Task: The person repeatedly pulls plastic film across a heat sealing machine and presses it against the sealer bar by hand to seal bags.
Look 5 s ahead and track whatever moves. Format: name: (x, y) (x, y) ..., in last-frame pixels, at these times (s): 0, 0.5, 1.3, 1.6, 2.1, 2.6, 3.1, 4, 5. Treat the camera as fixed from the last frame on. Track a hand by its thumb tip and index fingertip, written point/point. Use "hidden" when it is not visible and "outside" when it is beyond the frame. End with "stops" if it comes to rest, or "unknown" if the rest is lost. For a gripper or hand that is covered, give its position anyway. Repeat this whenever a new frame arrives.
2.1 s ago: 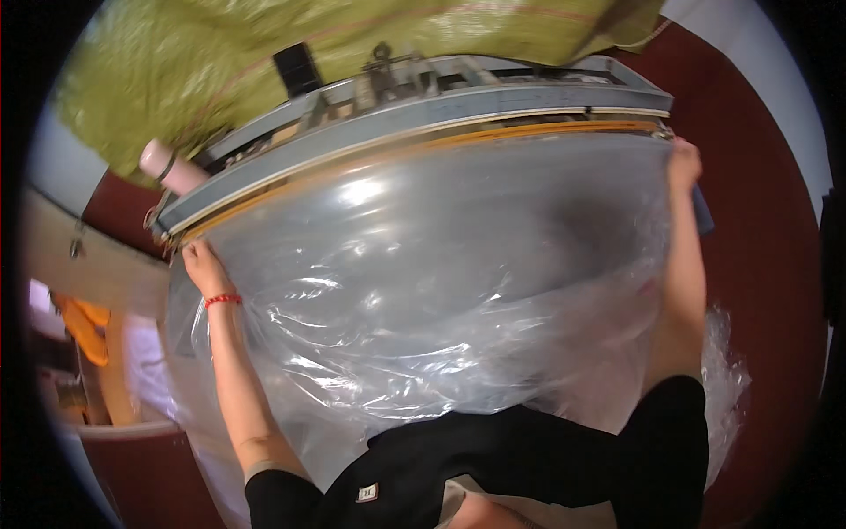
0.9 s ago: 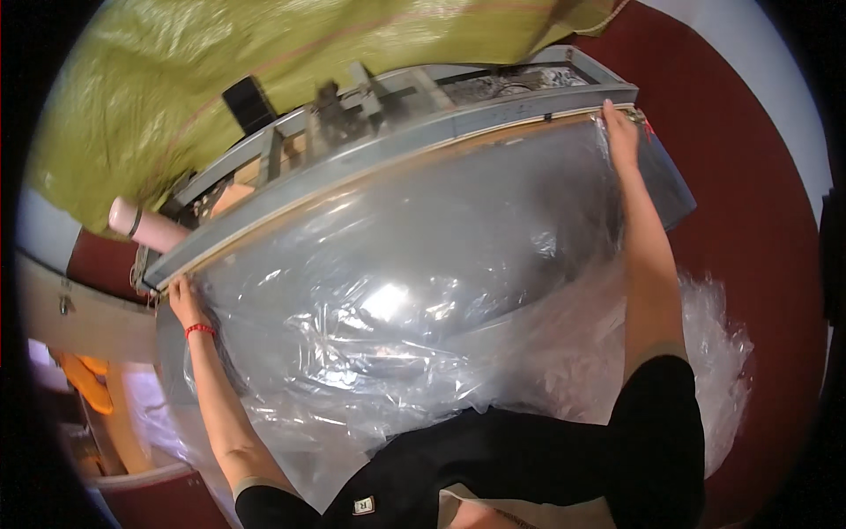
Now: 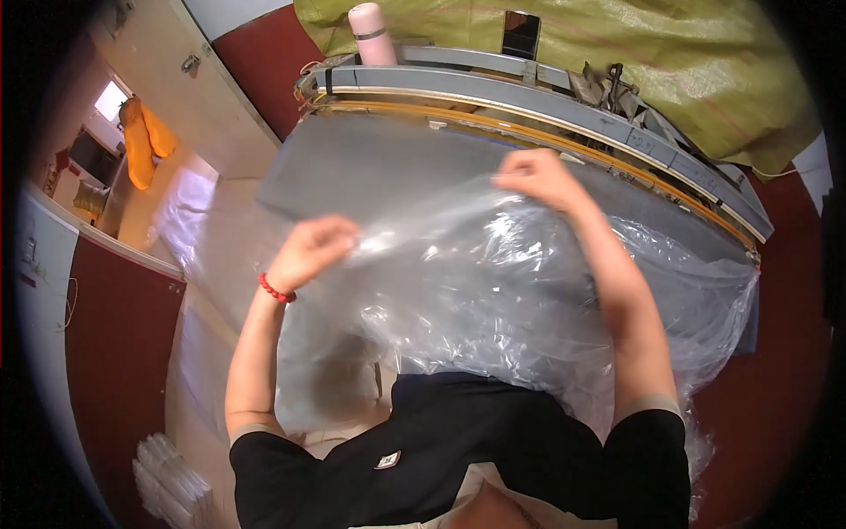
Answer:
clear plastic film: (516, 298) (517, 328) (608, 310) (565, 322) (578, 318) (529, 288) (524, 294) (564, 277) (570, 271)
left hand: (350, 245)/(355, 241) (262, 234)/(270, 229) (330, 114)/(321, 115) (642, 361)/(661, 330) (404, 286)/(414, 285) (331, 123)/(342, 99) (454, 215)/(454, 176) (372, 118)/(373, 124) (379, 115)/(381, 114)
right hand: (504, 184)/(511, 183) (765, 362)/(763, 371) (753, 313)/(755, 319) (752, 311)/(754, 318) (754, 309)/(758, 316) (753, 307)/(755, 314) (755, 310)/(755, 319) (744, 252)/(745, 257) (748, 243)/(747, 246)

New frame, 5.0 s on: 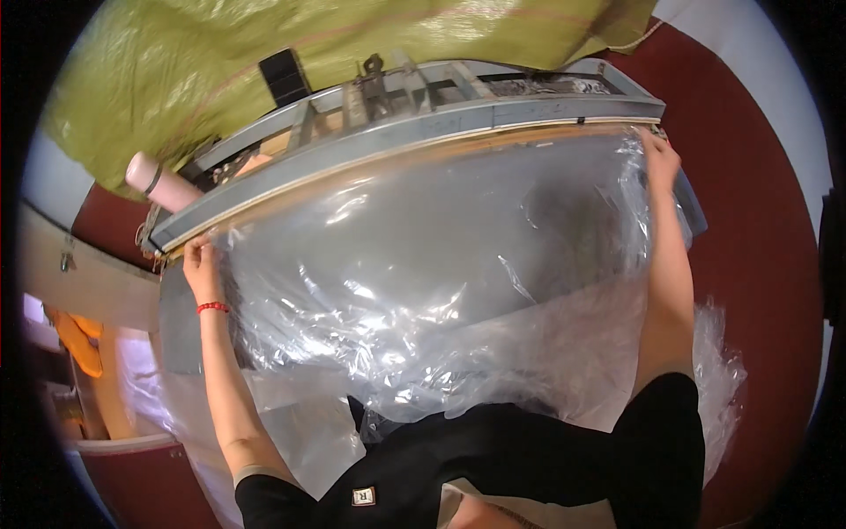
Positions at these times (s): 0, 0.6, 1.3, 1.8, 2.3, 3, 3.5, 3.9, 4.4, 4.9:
clear plastic film: (443, 298) (365, 369) (418, 374) (462, 307) (499, 315) (519, 320) (437, 342) (425, 338) (406, 329) (418, 310)
left hand: (207, 244)/(207, 241) (207, 356)/(199, 344) (171, 388)/(174, 374) (186, 287)/(175, 279) (488, 291)/(493, 267) (254, 394)/(256, 320) (189, 379)/(169, 333) (353, 420)/(369, 419) (225, 362)/(229, 363) (268, 312)/(249, 291)
right hand: (645, 133)/(646, 136) (275, 271)/(256, 240) (724, 210)/(724, 214) (698, 203)/(703, 206) (699, 203)/(700, 206) (694, 194)/(694, 195) (696, 195)/(699, 197) (690, 189)/(695, 192) stops

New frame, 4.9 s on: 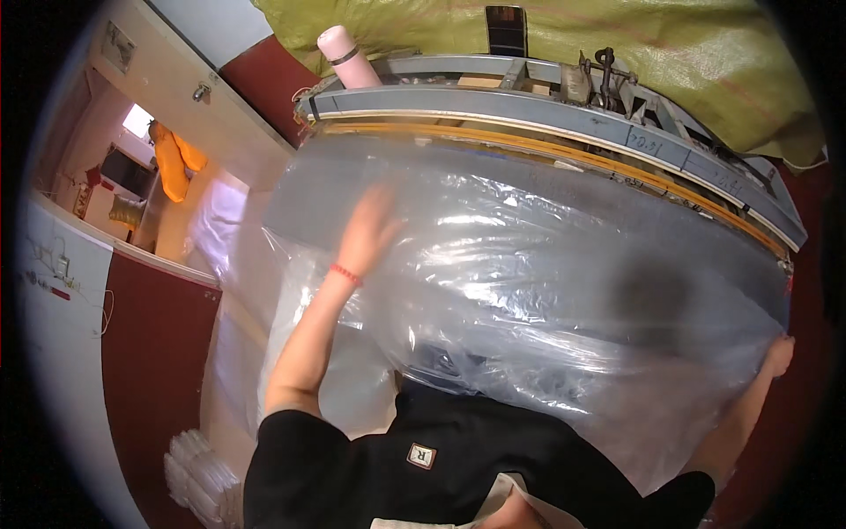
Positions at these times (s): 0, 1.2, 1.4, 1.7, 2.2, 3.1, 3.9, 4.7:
clear plastic film: (516, 298) (537, 287) (569, 293) (585, 276) (569, 272) (459, 310) (477, 282) (576, 331)
left hand: (400, 219)/(392, 193) (366, 134)/(367, 137) (335, 135)/(339, 143) (327, 124)/(330, 130) (311, 132)/(319, 139) (367, 197)/(363, 200) (342, 230)/(337, 219) (361, 151)/(357, 145)
right hand: (787, 333)/(788, 338) (809, 339)/(806, 340) (793, 289)/(793, 290) (783, 252)/(783, 260) (787, 258)/(788, 258) (629, 171)/(631, 141) (661, 164)/(656, 159) (783, 320)/(784, 317)

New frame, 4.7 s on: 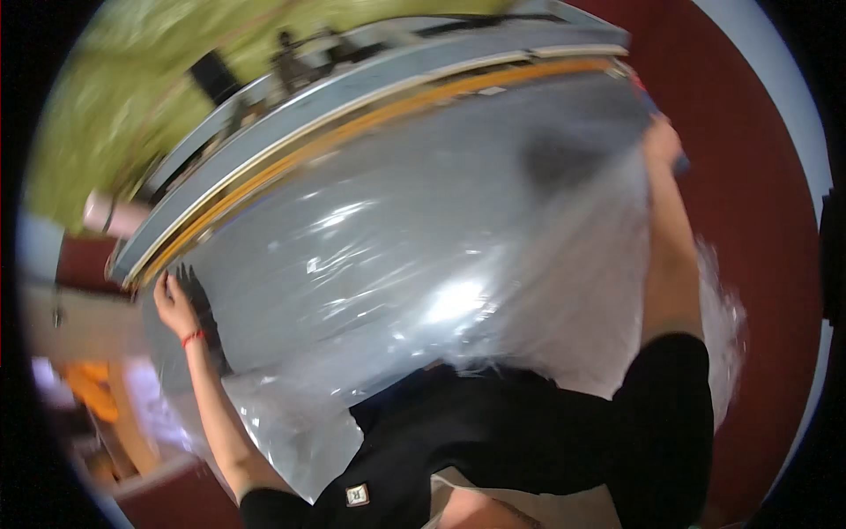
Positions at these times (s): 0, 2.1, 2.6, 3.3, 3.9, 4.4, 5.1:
clear plastic film: (443, 291) (401, 291) (386, 294) (369, 301) (357, 307) (373, 281) (368, 297)
left hand: (180, 273)/(175, 269) (195, 370)/(193, 352) (202, 395)/(205, 378) (193, 358)/(194, 336) (206, 346)/(197, 335) (183, 341)/(171, 337) (197, 274)/(190, 274)

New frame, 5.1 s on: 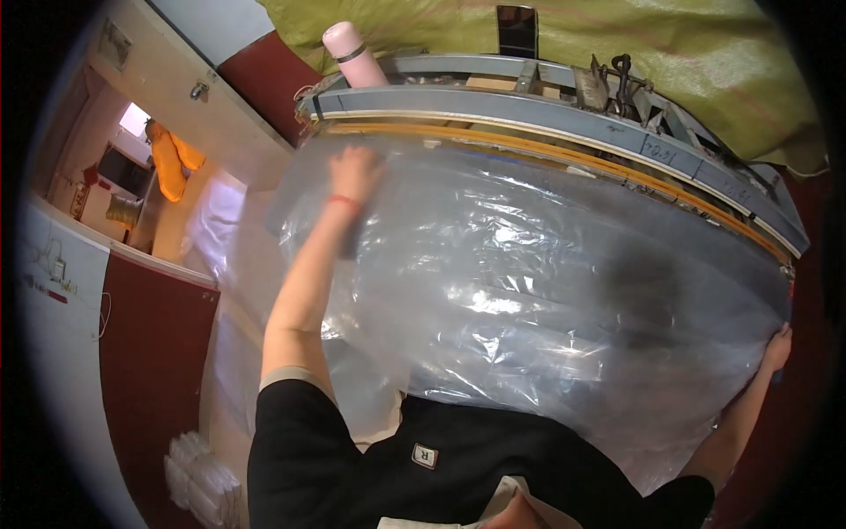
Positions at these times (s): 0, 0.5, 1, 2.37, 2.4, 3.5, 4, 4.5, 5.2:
clear plastic film: (516, 298) (528, 307) (589, 294) (516, 285) (506, 285) (571, 318) (578, 326) (525, 323) (515, 303)
left hand: (382, 167)/(375, 162) (412, 157)/(406, 149) (347, 123)/(353, 127) (309, 151)/(303, 147) (303, 153)/(298, 149) (491, 286)/(492, 280) (505, 234)/(507, 216) (341, 191)/(343, 191) (353, 155)/(357, 155)
right hand: (786, 325)/(786, 326) (805, 382)/(803, 376) (812, 298)/(807, 302) (608, 170)/(619, 166) (583, 180)/(592, 181) (762, 318)/(762, 324) (761, 322)/(759, 329) (730, 272)/(731, 279) (729, 271)/(730, 277)

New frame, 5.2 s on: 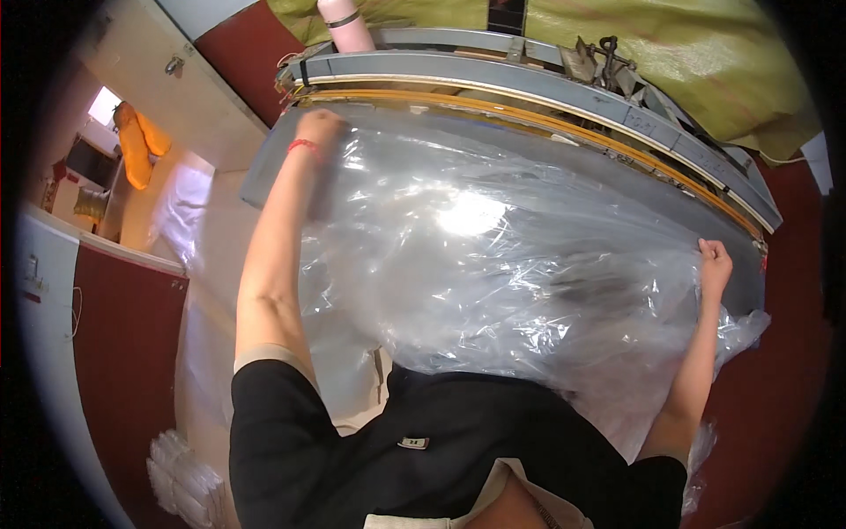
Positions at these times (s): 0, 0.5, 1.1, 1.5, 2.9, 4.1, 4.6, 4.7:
clear plastic film: (502, 264) (505, 270) (524, 265) (529, 267) (543, 245) (537, 251) (531, 245) (527, 243)
left hand: (337, 121)/(342, 122) (388, 271)/(387, 260) (385, 125)/(378, 124) (413, 126)/(401, 124) (385, 91)/(383, 97) (389, 98)/(389, 99) stops
right hand: (705, 240)/(706, 247) (707, 242)/(709, 249) (718, 273)/(718, 281) (727, 302)/(726, 308) (718, 199)/(717, 208) (729, 229)/(727, 233) (724, 216)/(720, 222) (723, 215)/(720, 222)

